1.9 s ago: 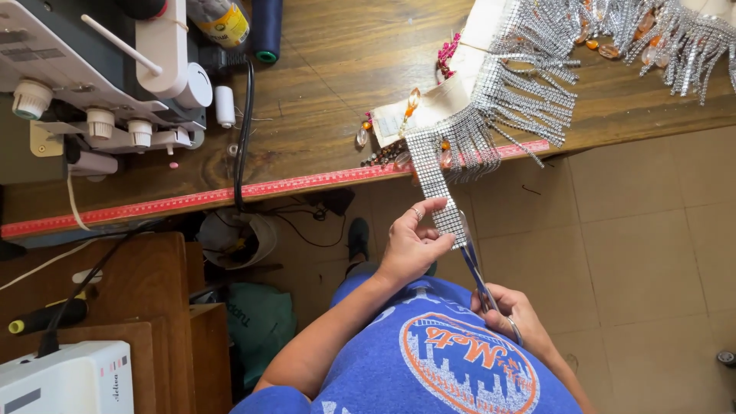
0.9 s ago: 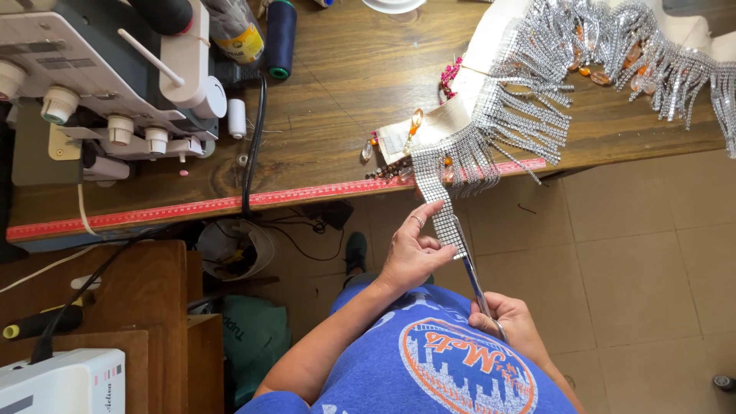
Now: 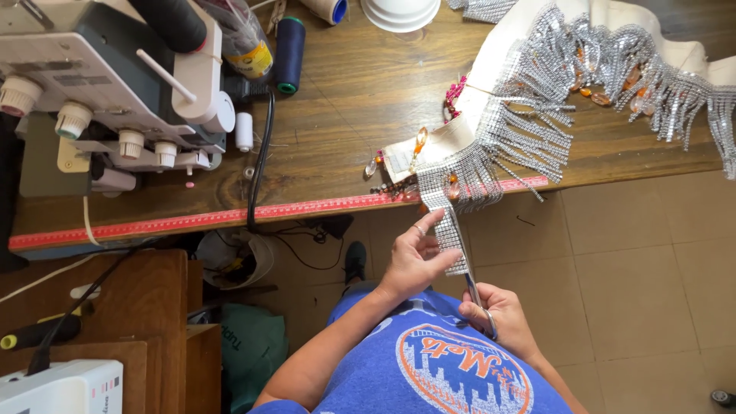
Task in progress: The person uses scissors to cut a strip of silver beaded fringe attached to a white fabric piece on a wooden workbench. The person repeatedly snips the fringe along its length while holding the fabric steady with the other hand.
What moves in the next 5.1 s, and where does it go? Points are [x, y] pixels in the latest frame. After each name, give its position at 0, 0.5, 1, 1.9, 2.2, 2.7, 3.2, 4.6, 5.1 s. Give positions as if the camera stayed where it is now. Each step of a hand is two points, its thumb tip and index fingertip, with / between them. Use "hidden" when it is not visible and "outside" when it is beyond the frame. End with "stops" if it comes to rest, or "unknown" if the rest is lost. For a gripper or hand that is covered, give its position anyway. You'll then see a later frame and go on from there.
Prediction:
metal scissors: [470, 279] [468, 265] [466, 267] [465, 255] [467, 251] [465, 251] [454, 240] [454, 225] [454, 224]
left hand: [458, 253]/[444, 211] [453, 246]/[443, 205] [450, 251]/[439, 206] [452, 262]/[434, 215] [453, 265]/[435, 217] [451, 233]/[428, 189] [428, 184]/[430, 170] [433, 197]/[426, 173] [433, 195]/[423, 173]
right hand: [458, 306]/[471, 314] [461, 291]/[461, 293] [451, 291]/[459, 298] [453, 269]/[457, 280] [452, 265]/[457, 277] [452, 272]/[459, 280] [442, 261]/[447, 268] [444, 239]/[447, 252] [444, 240]/[448, 251]

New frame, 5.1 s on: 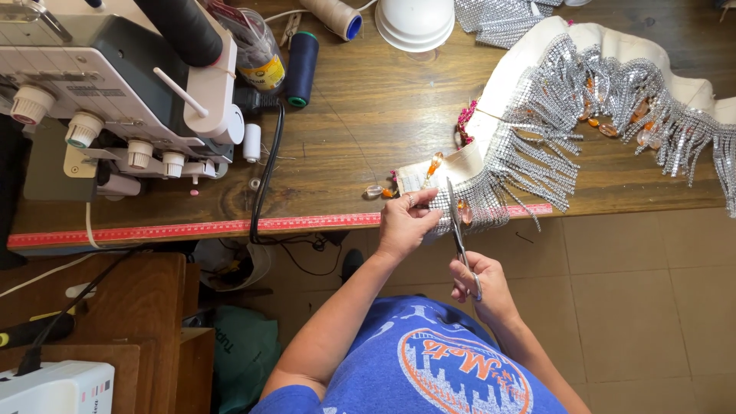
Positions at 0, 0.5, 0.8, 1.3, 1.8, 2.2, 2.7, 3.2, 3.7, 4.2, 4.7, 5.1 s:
metal scissors: [460, 245] [459, 247] [460, 247] [466, 259] [490, 314] [497, 340] [491, 325] [489, 324] [490, 324] [484, 303] [480, 297] [477, 293]
white fabric band with silver beaded fringe: [532, 99] [533, 99] [534, 99] [538, 100] [543, 115] [541, 129] [539, 124] [540, 122] [543, 122] [539, 121] stops
left hand: [440, 215]/[432, 192] [441, 214]/[432, 189] [441, 215]/[433, 189] [446, 228]/[439, 193] [458, 287]/[454, 270] [472, 305]/[464, 275] [470, 304]/[459, 270] [469, 306]/[456, 270] [474, 305]/[460, 264] [473, 307]/[456, 260] [471, 311]/[452, 259] [469, 312]/[452, 261]
right hand: [449, 261]/[452, 272] [445, 267]/[451, 274] [447, 267]/[453, 277] [467, 272]/[457, 289] [504, 342]/[485, 350] [504, 383]/[492, 379] [489, 352]/[483, 354] [486, 354]/[484, 358] [484, 358]/[492, 363] [484, 327]/[478, 338] [470, 318]/[470, 322] [466, 314]/[470, 323]

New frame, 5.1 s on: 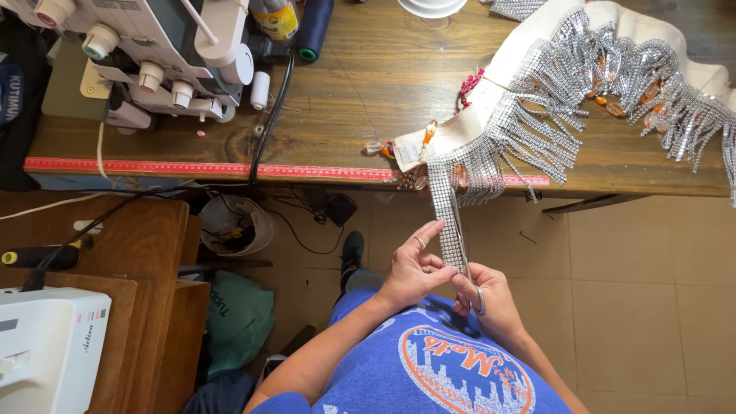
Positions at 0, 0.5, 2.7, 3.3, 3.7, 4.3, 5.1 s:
metal scissors: [465, 255] [460, 231] hidden [432, 266] [405, 267] [405, 264] [406, 260]
white fabric band with silver beaded fringe: [538, 75] [534, 73] [553, 70] [532, 73] [521, 88] [517, 81] [525, 76]
left hand: [453, 269]/[442, 220] [456, 275]/[444, 223] [425, 200]/[413, 179] [412, 223]/[410, 231] [404, 229]/[401, 238] [405, 228]/[403, 237] [406, 235]/[404, 245]
right hand: [451, 274]/[454, 285] [448, 240]/[445, 253] outside/[690, 296] [425, 304]/[422, 303] [390, 292]/[384, 294] [383, 284]/[383, 291] [388, 275]/[390, 280]

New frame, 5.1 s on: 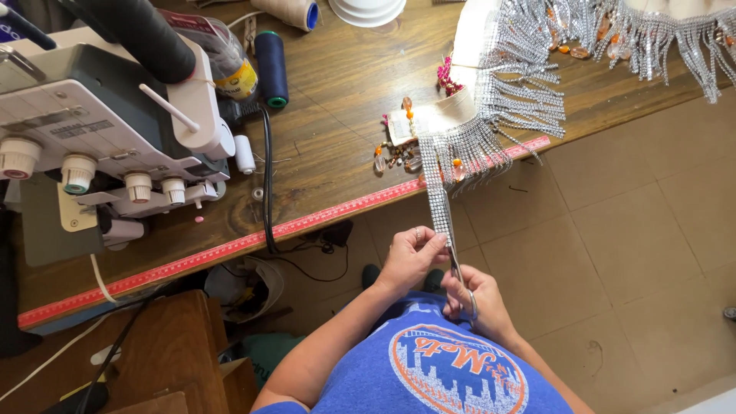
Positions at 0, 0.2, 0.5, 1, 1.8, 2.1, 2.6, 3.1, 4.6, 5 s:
metal scissors: [454, 259] [451, 244] [454, 244] [453, 230] [452, 215] [451, 212] [453, 201] [454, 205] [499, 273] [498, 274]
white fabric band with silver beaded fringe: [506, 48] [504, 45] [505, 44] [511, 39] [513, 36] [514, 38] [514, 35] [514, 37] [515, 56] [512, 54]
left hand: [445, 234]/[446, 245] [446, 234]/[446, 244] [446, 235]/[447, 246] [449, 242]/[443, 255] [446, 248]/[442, 253] [435, 183]/[423, 173] [435, 176]/[439, 182] [433, 181]/[438, 188] [474, 235]/[453, 241] [471, 239]/[454, 235]
right hand: [445, 279]/[445, 283] [446, 259]/[442, 266] [440, 263]/[445, 275] [440, 240]/[439, 243] [436, 230]/[439, 242] [441, 231]/[445, 243] [446, 218]/[446, 230] [444, 227]/[451, 238] [506, 309]/[513, 317] [504, 314]/[514, 320]

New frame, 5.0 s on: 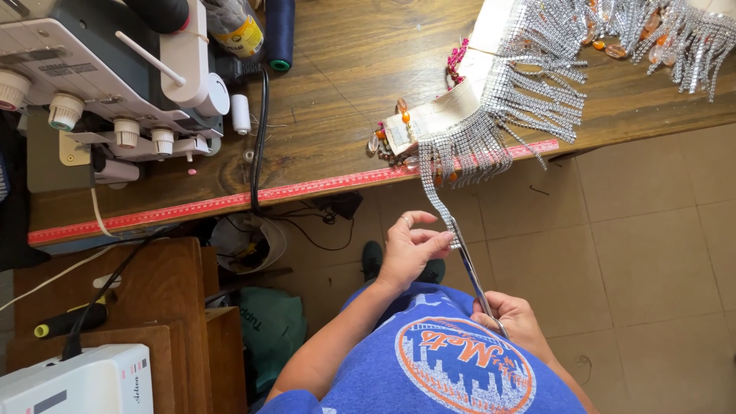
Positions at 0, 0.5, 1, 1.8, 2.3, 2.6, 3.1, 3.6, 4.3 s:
metal scissors: [473, 274] [469, 271] [464, 261] [466, 264] [463, 260] [461, 250] [464, 240] [462, 237] [468, 224]
left hand: [450, 235]/[435, 228] [452, 239]/[448, 244] [452, 238]/[446, 243] [456, 240]/[450, 245] [444, 210]/[440, 217] [445, 210]/[442, 219] [447, 211]/[444, 220] [445, 212]/[441, 221] [451, 216]/[446, 222]
right hand: [469, 314]/[479, 322] [465, 311]/[470, 310] [464, 292]/[456, 293] [459, 292]/[462, 298] [452, 296]/[464, 304] [461, 285]/[460, 287] [455, 263]/[461, 273] [452, 266]/[466, 275] [465, 247]/[464, 258]

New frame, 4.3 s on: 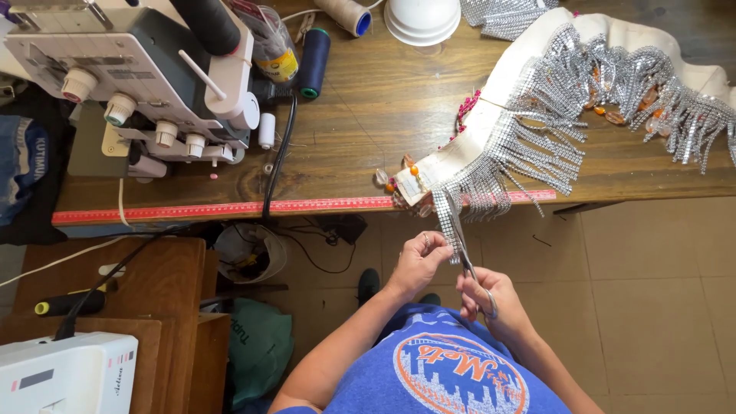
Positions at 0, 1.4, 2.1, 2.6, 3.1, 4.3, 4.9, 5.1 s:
metal scissors: [466, 258] [443, 219] [434, 217] [437, 210] [437, 212] [438, 215] [441, 222] [440, 223]
left hand: [450, 248]/[446, 253] [415, 150]/[419, 151] [428, 188]/[425, 188] [429, 193]/[428, 195] [427, 192]/[427, 195] [427, 195]/[428, 198] [425, 188]/[422, 196] [424, 190]/[421, 198]
right hand: [461, 279]/[459, 290] [433, 240]/[437, 251] [419, 234]/[419, 245] [432, 225]/[422, 240] [430, 229]/[424, 242] [430, 230]/[427, 247] [431, 246]/[435, 259] [426, 244]/[431, 257]

